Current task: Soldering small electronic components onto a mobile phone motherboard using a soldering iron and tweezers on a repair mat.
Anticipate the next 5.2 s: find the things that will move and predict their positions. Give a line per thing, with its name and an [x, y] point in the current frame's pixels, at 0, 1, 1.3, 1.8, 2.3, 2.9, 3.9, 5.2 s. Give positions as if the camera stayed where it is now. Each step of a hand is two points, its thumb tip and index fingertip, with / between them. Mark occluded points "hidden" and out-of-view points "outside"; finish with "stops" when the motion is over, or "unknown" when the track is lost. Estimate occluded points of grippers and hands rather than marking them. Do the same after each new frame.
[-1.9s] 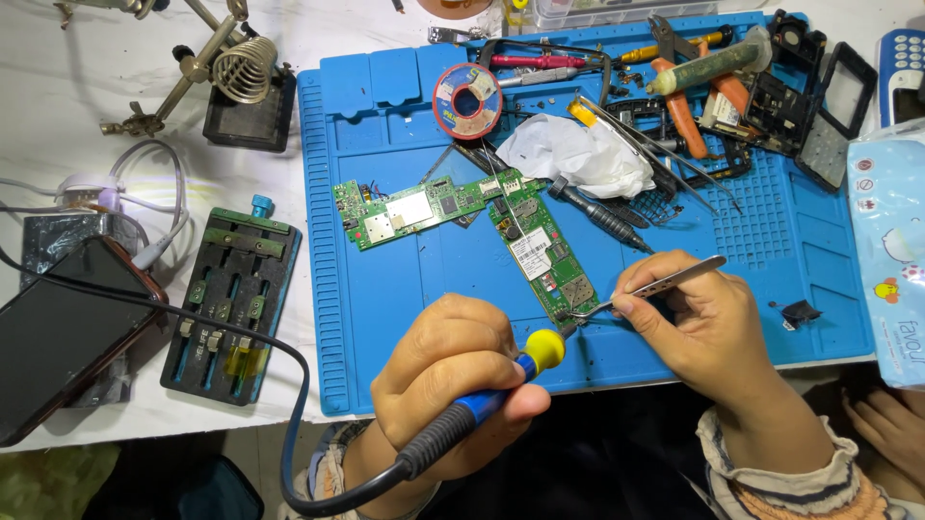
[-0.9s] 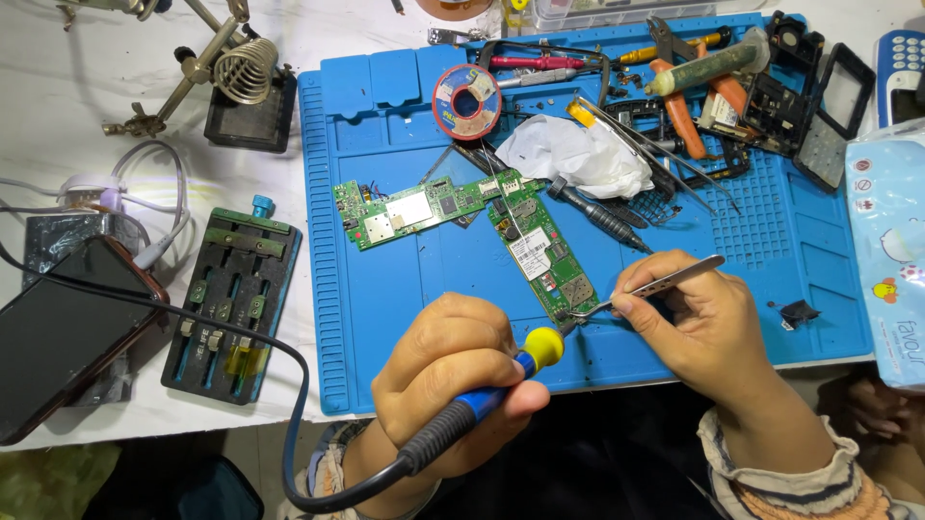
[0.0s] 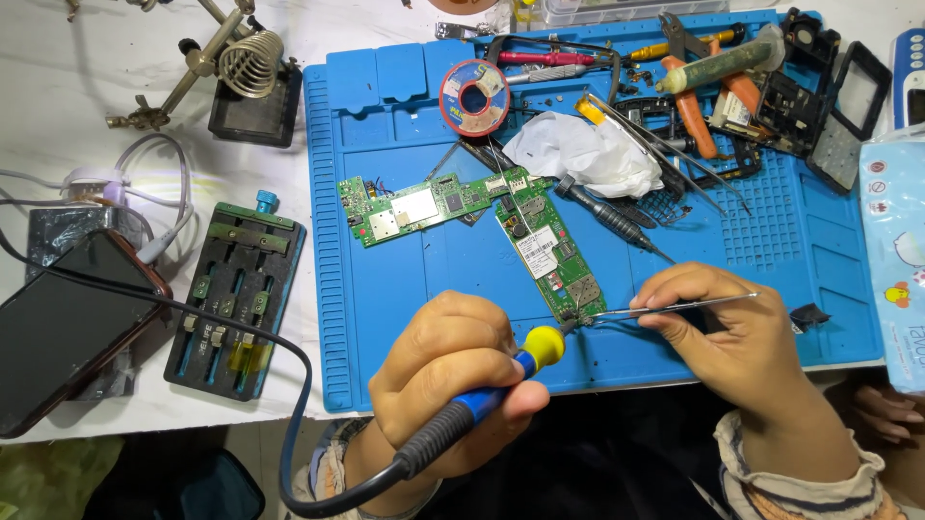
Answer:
blue and yellow soldering iron: [474, 404] [470, 403] [468, 404] [470, 402] [467, 402] [462, 403] [469, 404] [447, 402]
curved metal tweezers: [673, 306] [670, 328] [680, 323] [666, 325] [664, 320] stops
left hand: [539, 398]/[518, 374] [529, 396]/[509, 375] [529, 396]/[509, 375] [536, 391]/[510, 373] [531, 391]/[506, 372] [523, 391]/[505, 377] [528, 397]/[512, 376] [486, 404]/[481, 376]
right hand: [643, 319]/[650, 310] [638, 337]/[644, 328] [641, 334]/[648, 319] [632, 329]/[641, 321] [630, 326]/[640, 319] stops

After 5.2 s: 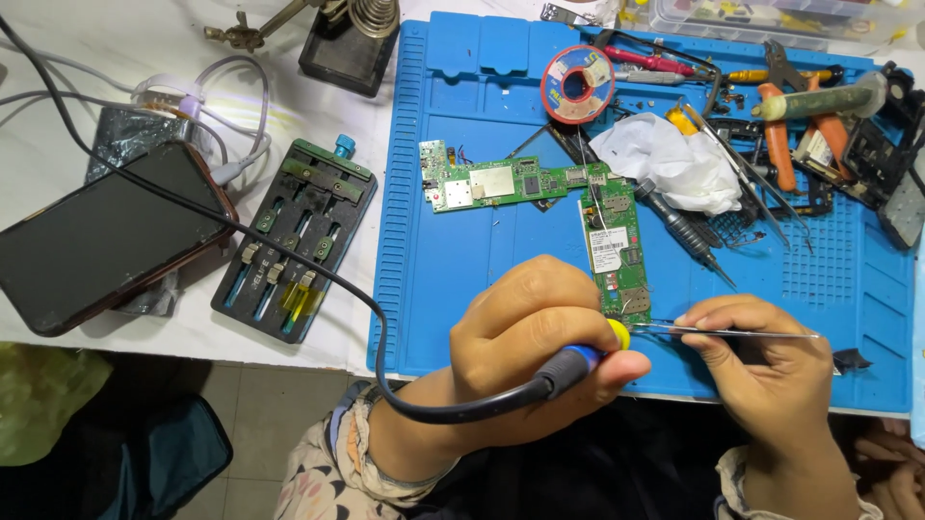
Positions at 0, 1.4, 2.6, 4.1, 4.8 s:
left hand: [636, 367]/[615, 342] [657, 366]/[624, 346] stops

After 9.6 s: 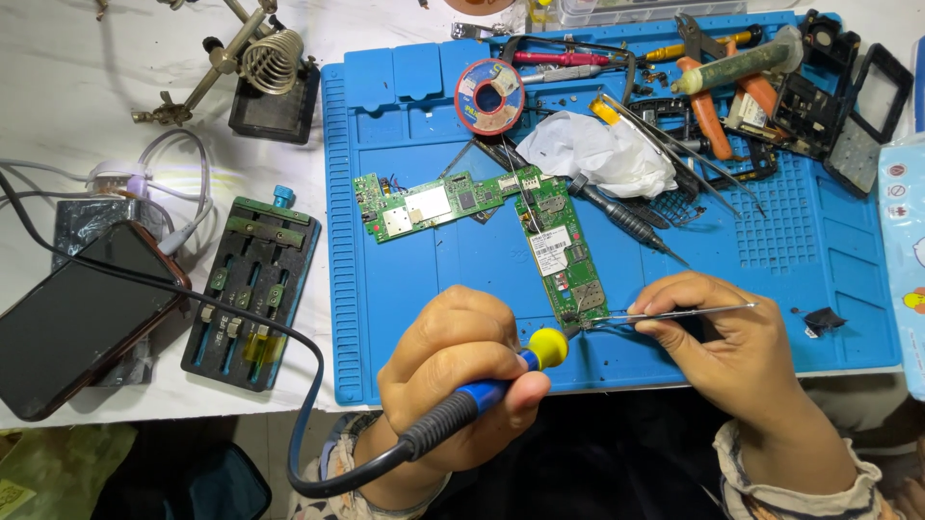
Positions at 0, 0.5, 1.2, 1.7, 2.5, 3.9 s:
blue and yellow soldering iron: [480, 397] [483, 401] [472, 403] [470, 405] [462, 414] [462, 414]
curved metal tweezers: [672, 313] [671, 319] [657, 334] [672, 334] [627, 409] [655, 379]
left hand: [541, 383]/[522, 371] [546, 391]/[526, 372] [535, 391]/[513, 373] [533, 398]/[514, 378] [525, 399]/[507, 384] [526, 395]/[504, 382]
right hand: [641, 324]/[647, 318] [638, 328]/[645, 320] [622, 341]/[631, 330] [638, 340]/[643, 331] [599, 388]/[617, 389] [622, 366]/[631, 364]

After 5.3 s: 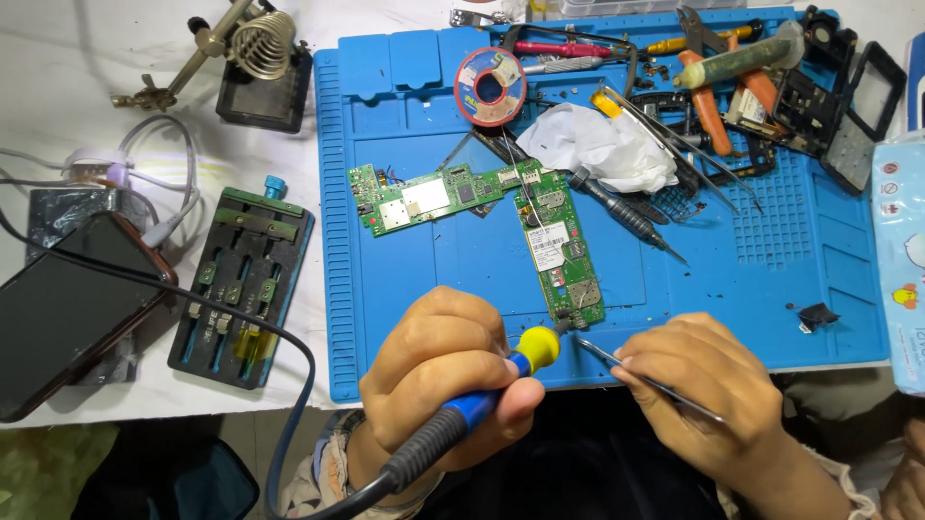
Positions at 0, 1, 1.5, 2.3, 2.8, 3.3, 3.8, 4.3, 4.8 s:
curved metal tweezers: [647, 381] [652, 395] [660, 368] [659, 363] [659, 364] [673, 372] [642, 346] [643, 360] [640, 376]
right hand: [617, 368]/[628, 368] [614, 372]/[634, 373] [626, 353]/[645, 354] [624, 347]/[642, 344] [624, 347]/[641, 345] [632, 357]/[646, 357] [608, 337]/[624, 348] [609, 347]/[626, 361] [602, 349]/[619, 360]

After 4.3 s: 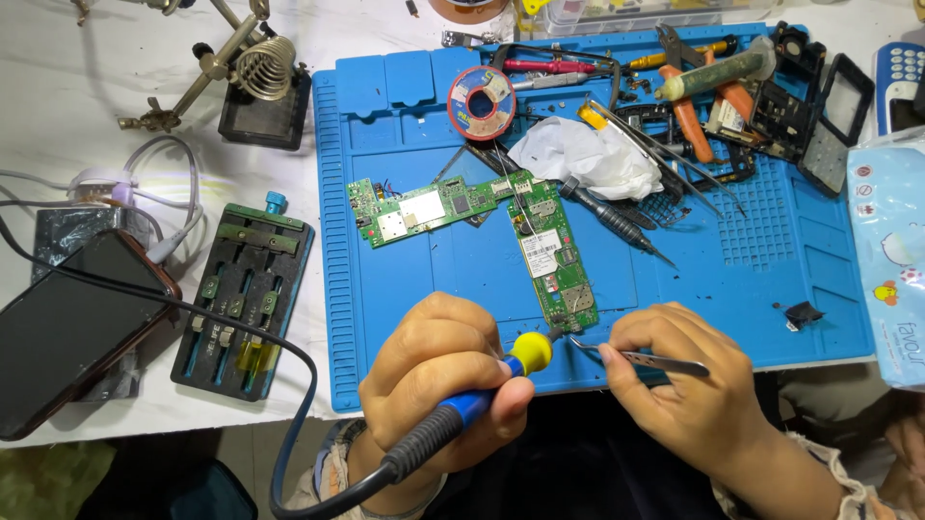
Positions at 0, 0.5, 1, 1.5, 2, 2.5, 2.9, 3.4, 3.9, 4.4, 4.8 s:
blue and yellow soldering iron: [464, 407] [468, 408] [473, 407] [477, 405] [486, 401] [490, 407] [495, 413] [493, 414] [498, 412] [495, 414] [488, 416]
curved metal tweezers: [639, 358] [637, 374] [647, 384] [669, 358] stops
left hand: [525, 387]/[507, 375] [528, 388]/[509, 376] [531, 390]/[513, 378] [541, 386]/[516, 375] [547, 384]/[526, 372] [554, 387]/[530, 378] [562, 393]/[533, 381] [553, 392]/[529, 380] [561, 394]/[536, 381] [564, 396]/[535, 385] [547, 400]/[527, 384]
right hand: [606, 347]/[623, 360] [599, 349]/[616, 359] [608, 359]/[627, 365] [632, 339]/[647, 346] [629, 332]/[640, 341] [630, 335]/[642, 343] [631, 336]/[643, 344] [634, 335]/[642, 343] [633, 335]/[644, 343] stops

